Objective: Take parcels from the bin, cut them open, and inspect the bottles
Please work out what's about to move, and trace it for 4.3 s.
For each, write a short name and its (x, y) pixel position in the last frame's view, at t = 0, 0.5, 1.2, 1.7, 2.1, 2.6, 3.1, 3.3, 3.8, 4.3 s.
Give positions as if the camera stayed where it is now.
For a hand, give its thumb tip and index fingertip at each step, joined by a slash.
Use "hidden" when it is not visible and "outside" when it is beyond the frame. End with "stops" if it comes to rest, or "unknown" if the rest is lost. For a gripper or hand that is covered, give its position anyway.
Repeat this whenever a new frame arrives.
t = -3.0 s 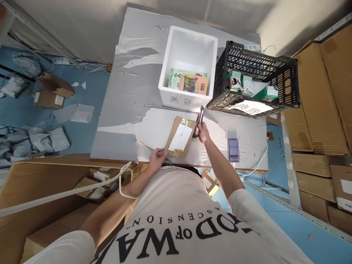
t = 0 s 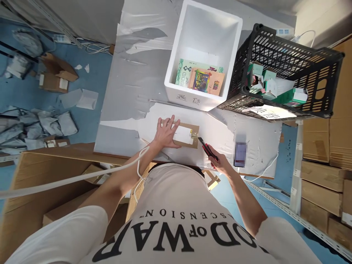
red and black utility knife: (208, 151) (208, 160) (214, 139) stops
left hand: (179, 147)/(179, 121) (179, 147)/(179, 121) (175, 149)/(177, 139) (174, 148)/(177, 139) (174, 148)/(178, 139) (175, 149)/(176, 136) (159, 141)/(163, 125) (161, 141)/(164, 126) (166, 139)/(171, 134) (172, 146)/(161, 126)
right hand: (209, 158)/(207, 146) (210, 166)/(208, 154) (213, 146)/(216, 138) (182, 136)/(182, 122) (181, 129)/(181, 127) (185, 117)/(182, 114) (184, 145)/(182, 142) (185, 148)/(181, 147) (189, 143)/(183, 143) (188, 144)/(198, 127)

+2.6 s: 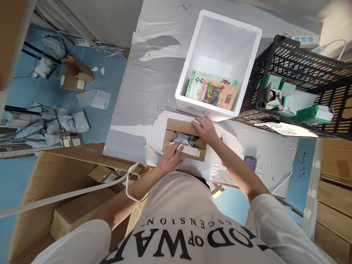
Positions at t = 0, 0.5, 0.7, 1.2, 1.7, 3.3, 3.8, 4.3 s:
crumpled white packing paper: (183, 139) (183, 139) (183, 139) (183, 139) (183, 139) (186, 146) (187, 145) (184, 143)
left hand: (181, 160)/(183, 146) (166, 151)/(170, 134) (167, 150)/(171, 135) (173, 151)/(179, 146) (179, 158)/(169, 136) (188, 136)/(177, 134) unknown
right hand: (193, 128)/(190, 125) (191, 156)/(189, 153) (191, 161)/(188, 159) (197, 156)/(190, 155) (195, 157)/(206, 139) (194, 153)/(188, 151) stops

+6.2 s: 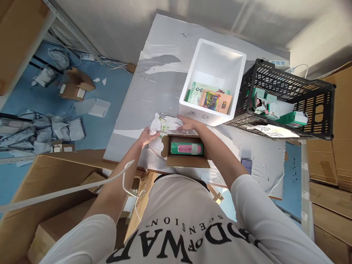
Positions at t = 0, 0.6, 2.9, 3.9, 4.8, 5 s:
small brown cardboard parcel with white labels: (186, 150) (188, 152) (197, 132) stops
crumpled white packing paper: (164, 124) (169, 130) stops
green and white bottle carton: (186, 148) (189, 148) (199, 164) (202, 166) stops
left hand: (160, 134)/(150, 126) (184, 169)/(180, 161) (198, 171)/(195, 151) (201, 177)/(201, 156) (194, 171)/(194, 155) (197, 183)/(198, 156)
right hand: (177, 129)/(175, 118) (177, 154)/(171, 149) (202, 172)/(200, 166) (209, 158)/(211, 151) (210, 179)/(205, 176) (209, 174)/(204, 170)

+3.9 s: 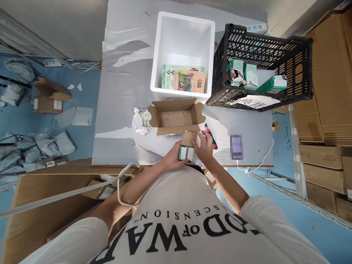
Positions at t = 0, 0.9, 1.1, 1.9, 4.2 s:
green and white bottle carton: (186, 150) (186, 151) (186, 152) (183, 156) (120, 137)
pale green bottle: hidden (186, 153) (186, 153) (183, 160) (191, 127)
left hand: (188, 161)/(186, 141) (179, 157)/(179, 142) (185, 168)/(183, 142) (184, 161)/(185, 149) unknown
right hand: (194, 142)/(194, 135) (198, 161)/(193, 159) (195, 157)/(190, 154) (189, 162)/(183, 158) (207, 147)/(211, 135)

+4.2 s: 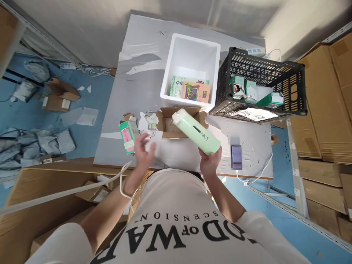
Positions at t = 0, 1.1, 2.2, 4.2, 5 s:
green and white bottle carton: (130, 136) (130, 136) (130, 136) hidden (181, 162)
pale green bottle: (196, 132) (186, 139) (191, 141) (214, 159) (188, 162)
right hand: (211, 151)/(214, 141) (201, 119)/(198, 117) (209, 126)/(202, 117) (228, 175)/(247, 156) (189, 169)/(191, 160)

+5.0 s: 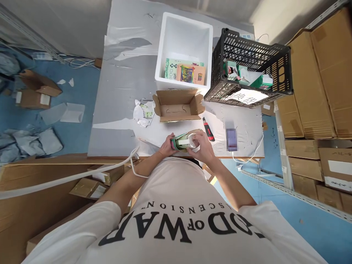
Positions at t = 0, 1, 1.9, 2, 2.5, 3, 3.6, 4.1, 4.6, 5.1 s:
small brown cardboard parcel with white labels: (178, 106) (178, 106) (178, 106) (178, 106) (178, 106) (178, 106) (178, 106) (178, 106) (180, 112) (185, 135)
green and white bottle carton: (181, 142) (183, 142) (177, 141) (185, 135) (286, 64) (272, 77) (264, 78) stops
left hand: (180, 152)/(175, 139) (177, 144)/(174, 139) (175, 157)/(168, 137) (173, 157)/(167, 139) (172, 151)/(169, 143) (172, 151)/(169, 146) (173, 156)/(170, 150) (165, 144)/(161, 139) (166, 127)/(162, 121) (168, 140)/(166, 134)
right hand: (189, 148)/(191, 139) (193, 147)/(198, 134) (180, 145)/(174, 130) (185, 143)/(183, 122) (286, 66)/(333, 49) (280, 69)/(307, 61) (246, 81)/(269, 69) (233, 101)/(240, 92) unknown

